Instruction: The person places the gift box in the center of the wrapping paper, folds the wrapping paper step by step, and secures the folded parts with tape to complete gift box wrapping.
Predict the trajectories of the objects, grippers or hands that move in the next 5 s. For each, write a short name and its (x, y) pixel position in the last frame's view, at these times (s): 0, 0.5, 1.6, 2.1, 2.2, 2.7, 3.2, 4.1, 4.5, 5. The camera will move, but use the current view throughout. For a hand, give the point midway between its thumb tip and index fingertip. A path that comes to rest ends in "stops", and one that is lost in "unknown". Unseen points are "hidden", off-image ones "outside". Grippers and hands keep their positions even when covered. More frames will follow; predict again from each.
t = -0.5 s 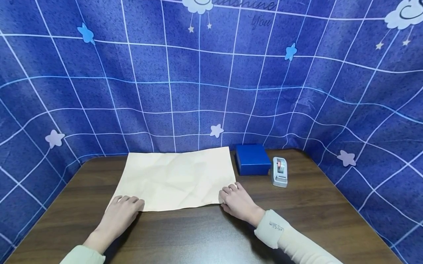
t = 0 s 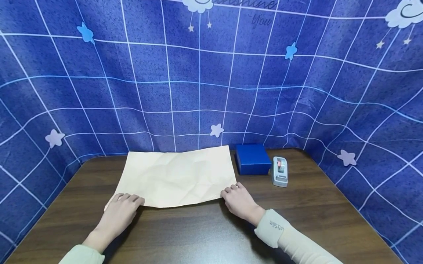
cream and mint wrapping paper: (178, 177) (179, 177) (182, 196) (181, 205) stops
left hand: (134, 205) (133, 200) (126, 217) (128, 238) (125, 241) (134, 238) (135, 229) (168, 192) (190, 177) (210, 167)
right hand: (221, 198) (227, 190) (235, 204) (235, 221) (235, 225) (230, 228) (232, 220) (247, 180) (256, 167) (261, 161)

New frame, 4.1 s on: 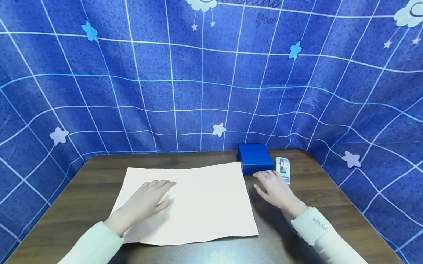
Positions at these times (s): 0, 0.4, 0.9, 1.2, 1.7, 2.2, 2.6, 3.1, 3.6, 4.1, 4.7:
blue gift box: (256, 159) (256, 159) (256, 159) (256, 159) (255, 159) (256, 159) (256, 160) (255, 160) (257, 159) (256, 156) (248, 155)
left hand: (169, 191) (192, 176) (212, 166) (220, 166) (228, 168) (233, 170) (238, 174) (240, 175) (241, 172) (240, 166) (232, 163)
right hand: (249, 180) (258, 168) (264, 162) (262, 161) (260, 163) (260, 164) (261, 164) (262, 163) (265, 162) (264, 158) (257, 158)

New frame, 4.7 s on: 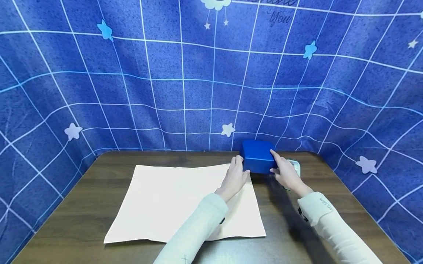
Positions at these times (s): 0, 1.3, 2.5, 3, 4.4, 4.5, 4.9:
cream and mint wrapping paper: (190, 203) (190, 203) (190, 203) (190, 203) (206, 200) (209, 199) (218, 196)
blue gift box: (258, 156) (221, 165) (193, 188) (192, 191) (209, 189) (213, 189) (222, 187)
left hand: (241, 164) (201, 166) (175, 191) (173, 195) (191, 193) (195, 192) (203, 190)
right hand: (267, 160) (231, 170) (203, 193) (202, 197) (220, 193) (223, 192) (231, 191)

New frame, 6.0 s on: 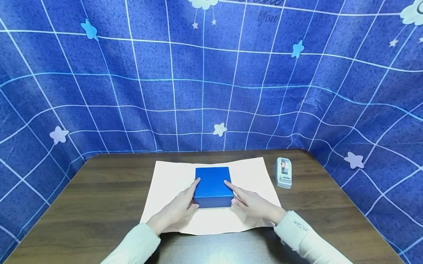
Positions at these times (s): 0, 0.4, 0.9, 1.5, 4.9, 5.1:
left hand: (195, 191) (195, 190) (196, 187) (200, 178) unknown
right hand: (225, 190) (225, 190) (237, 182) (261, 183) unknown

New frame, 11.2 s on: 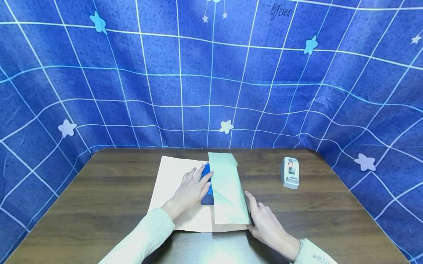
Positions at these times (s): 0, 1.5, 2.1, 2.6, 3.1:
right hand: (243, 209) (232, 167) (230, 161) (226, 161) (226, 163)

